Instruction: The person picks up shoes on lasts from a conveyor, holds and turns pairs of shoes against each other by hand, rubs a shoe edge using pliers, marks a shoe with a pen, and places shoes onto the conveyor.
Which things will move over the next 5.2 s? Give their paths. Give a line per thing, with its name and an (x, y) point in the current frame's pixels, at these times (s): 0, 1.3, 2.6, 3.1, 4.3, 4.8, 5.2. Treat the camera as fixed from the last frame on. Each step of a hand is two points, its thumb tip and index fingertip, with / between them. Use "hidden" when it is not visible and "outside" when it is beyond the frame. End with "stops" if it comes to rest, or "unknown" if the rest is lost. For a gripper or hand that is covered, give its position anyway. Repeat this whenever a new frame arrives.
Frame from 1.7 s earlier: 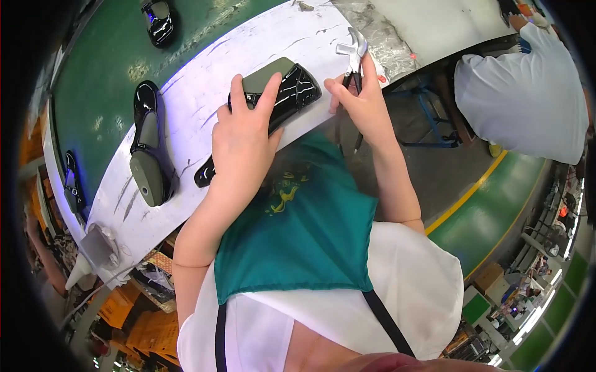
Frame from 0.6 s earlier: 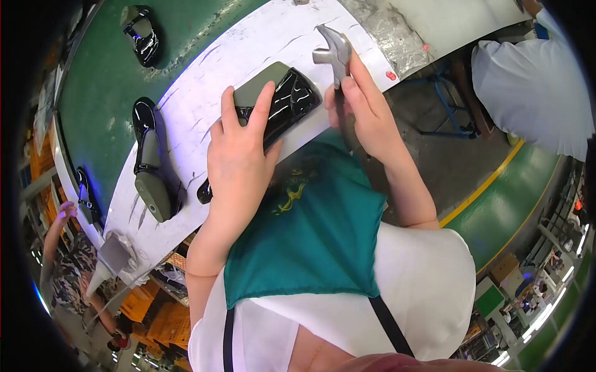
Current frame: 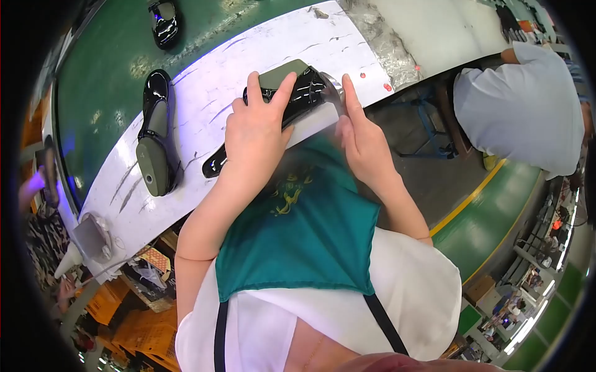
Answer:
black patent shoe on last: (275, 107) (275, 104) (275, 104) (233, 139) (233, 139) (233, 139) (261, 111)
metal pliers with black handles: (337, 104) (381, 99) (376, 89) (236, 90) (116, 214) stops
white marking pen: hidden hidden hidden hidden hidden (146, 238) (379, 92)
left hand: (281, 128)/(293, 76) (283, 130)/(290, 77) (283, 126)/(284, 73) (216, 134)/(237, 115) (158, 267)/(156, 268) (164, 265)/(154, 269) (260, 131)/(243, 90)
right hand: (345, 123)/(348, 79) (373, 116)/(398, 70) (363, 112)/(383, 65) (226, 137)/(224, 65) (204, 195)/(180, 177) (201, 210)/(176, 217) (379, 77)/(354, 52)

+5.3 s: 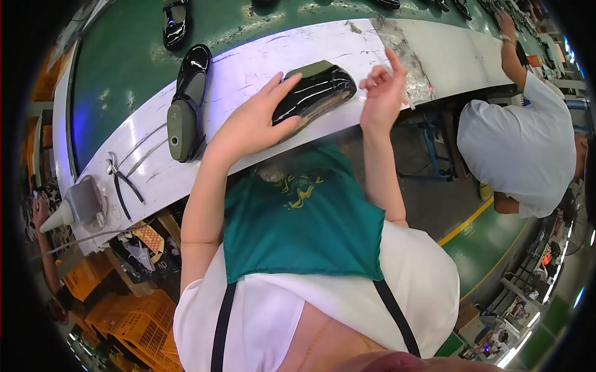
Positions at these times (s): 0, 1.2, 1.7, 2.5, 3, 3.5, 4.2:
black patent shoe on last: (305, 97) hidden hidden hidden hidden (291, 97) hidden
white marking pen: (402, 91) (358, 69) (358, 73) stops
right hand: (403, 70)/(383, 50) (338, 44)/(330, 65) (334, 48)/(329, 70) (331, 49)/(328, 71) unknown

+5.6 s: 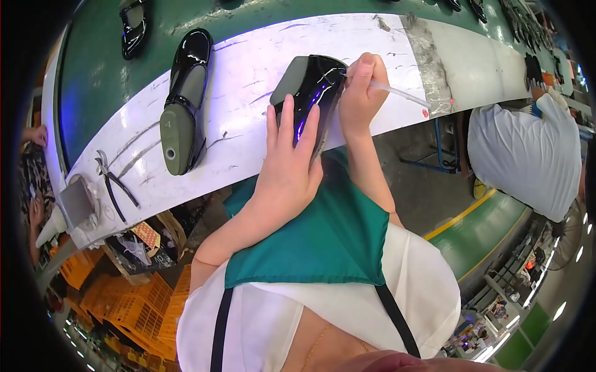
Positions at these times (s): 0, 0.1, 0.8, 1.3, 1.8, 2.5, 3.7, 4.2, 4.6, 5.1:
black patent shoe on last: hidden hidden (306, 99) (294, 124) (294, 124) (316, 54) (70, 91) stops
black patent shoe on last: (185, 101) (185, 101) (185, 101) (185, 101) (185, 101) (185, 101) (53, 122) (53, 114) stops
white marking pen: (388, 89) (389, 89) (404, 124) hidden hidden hidden hidden hidden hidden hidden
black patent shoe on last: (134, 28) (134, 28) (134, 28) (134, 28) (134, 28) (134, 28) (134, 28) (120, 39) (120, 37) (195, 47)
right hand: (367, 56)/(355, 76) (368, 56)/(356, 76) (390, 87)/(352, 81) (174, 221)/(129, 232) (326, 115)/(275, 59) (336, 97)/(351, 54) (68, 95)/(77, 76) outside outside outside

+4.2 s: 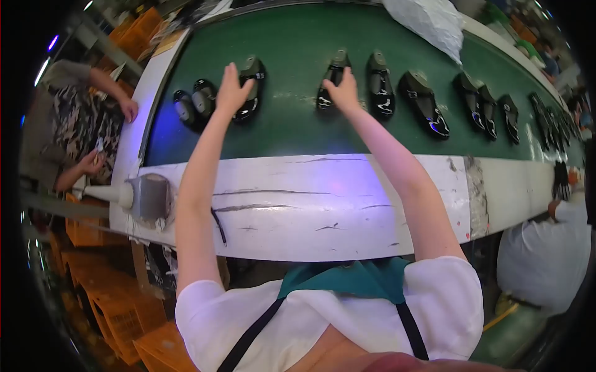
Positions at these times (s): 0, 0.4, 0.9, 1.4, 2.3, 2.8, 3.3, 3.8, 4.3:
black patent shoe on last: (249, 88) (245, 85) (332, 145) (325, 183) (292, 172) (252, 188) stops
black patent shoe on last: (333, 82) (329, 79) (403, 121) (412, 199) (339, 183) (334, 186) (295, 184) (289, 188) (289, 188)
black patent shoe on last: (380, 86) (380, 86) (380, 86) (380, 86) (371, 82) (382, 193) (338, 190) (336, 186) (363, 201)
black patent shoe on last: (424, 104) (424, 104) (424, 104) (424, 104) (424, 104) (424, 104) (424, 104) (408, 101) (399, 207)
left hand: (253, 81)/(231, 64) (255, 79)/(230, 72) (321, 154)/(346, 131) (338, 210)/(336, 163) (316, 221)/(315, 190) (330, 223)/(328, 186) (301, 223)/(295, 193) (335, 228)/(312, 193) (370, 235)/(362, 203)
right hand: (323, 83)/(347, 67) (316, 82)/(347, 65) (406, 115)/(397, 113) (423, 210)/(405, 202) (363, 69)/(379, 61) (405, 214)/(387, 215) (345, 212)/(321, 211) (396, 87)/(406, 73) (421, 232)/(404, 232)

